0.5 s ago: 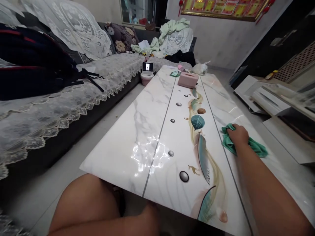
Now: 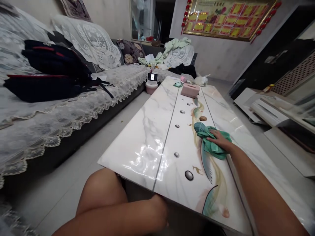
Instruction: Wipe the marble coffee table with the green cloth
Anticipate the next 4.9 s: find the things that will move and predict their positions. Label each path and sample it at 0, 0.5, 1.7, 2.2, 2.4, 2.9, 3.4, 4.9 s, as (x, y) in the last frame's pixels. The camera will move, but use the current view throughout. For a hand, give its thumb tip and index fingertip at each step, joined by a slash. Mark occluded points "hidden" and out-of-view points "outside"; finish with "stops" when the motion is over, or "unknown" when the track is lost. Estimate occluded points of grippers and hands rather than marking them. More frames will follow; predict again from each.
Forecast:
green cloth: (213, 140) (216, 161) (200, 139) (193, 126) (189, 127) (181, 152) (155, 159) (152, 133)
right hand: (205, 133)/(207, 131) (209, 156)/(211, 153) (193, 130)/(197, 130) (186, 118)/(189, 119) (181, 120)/(184, 120) (170, 146)/(174, 145) (143, 154)/(150, 151) (141, 130)/(146, 128)

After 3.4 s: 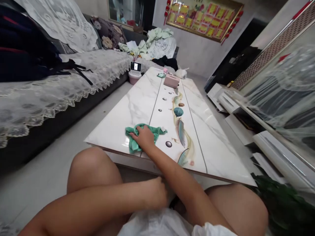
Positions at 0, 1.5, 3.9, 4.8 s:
green cloth: (142, 137) (138, 116) (126, 148) (144, 104)
left hand: (159, 204)/(158, 202) (148, 198)/(151, 197) (150, 205)/(148, 191) (144, 182)/(149, 164)
right hand: (131, 133)/(137, 131) (128, 114)/(132, 113) (118, 156)/(118, 149) (141, 99)/(144, 100)

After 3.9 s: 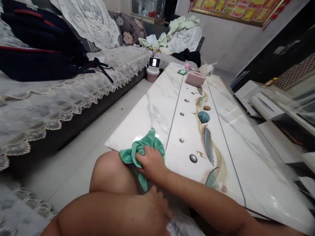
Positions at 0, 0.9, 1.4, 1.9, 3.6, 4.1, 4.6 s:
green cloth: (143, 155) (163, 106) (169, 113) (171, 165) (188, 130) (203, 174) (207, 144)
left hand: outside/(168, 215) (163, 202)/(168, 179) (158, 219)/(161, 213) (160, 227)/(157, 208) (165, 192)/(163, 180) (167, 184)/(161, 176) (164, 189)/(162, 178)
right hand: (135, 163)/(135, 155) (161, 100)/(163, 101) (166, 109)/(167, 110) (168, 164)/(167, 164) (185, 124)/(186, 124) (200, 171)/(199, 168) (205, 135)/(206, 133)

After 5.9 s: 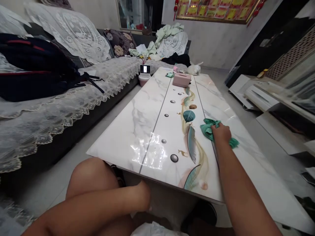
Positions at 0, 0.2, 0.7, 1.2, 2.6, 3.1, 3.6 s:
green cloth: (217, 132) (218, 138) (210, 173) (217, 170) (220, 124) (229, 141) (228, 182)
left hand: (146, 212)/(147, 201) (149, 202)/(149, 195) (153, 205)/(152, 195) (153, 207)/(155, 193) (144, 197)/(149, 194) (150, 202)/(149, 190) (154, 198)/(154, 188)
right hand: (215, 125)/(217, 126) (214, 131)/(217, 132) (203, 168)/(205, 167) (215, 165)/(215, 166) (225, 120)/(230, 121) (230, 136)/(230, 138) (224, 175)/(222, 169)

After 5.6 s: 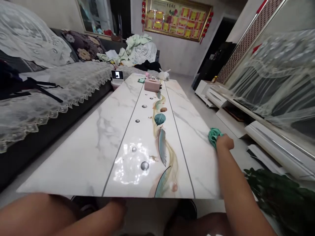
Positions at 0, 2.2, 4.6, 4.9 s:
green cloth: (215, 137) (179, 121) (156, 122) (147, 119)
right hand: (220, 136)/(219, 136) (174, 115)/(176, 116) (149, 114)/(149, 113) (142, 111)/(142, 112)

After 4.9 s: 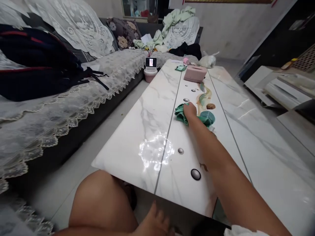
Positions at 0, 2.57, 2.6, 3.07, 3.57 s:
green cloth: (189, 115) (149, 111) (147, 111) (138, 126) (116, 168)
right hand: (185, 106)/(184, 106) (143, 101)/(143, 101) (141, 101)/(142, 101) (124, 122)/(123, 119) (98, 176)/(97, 170)

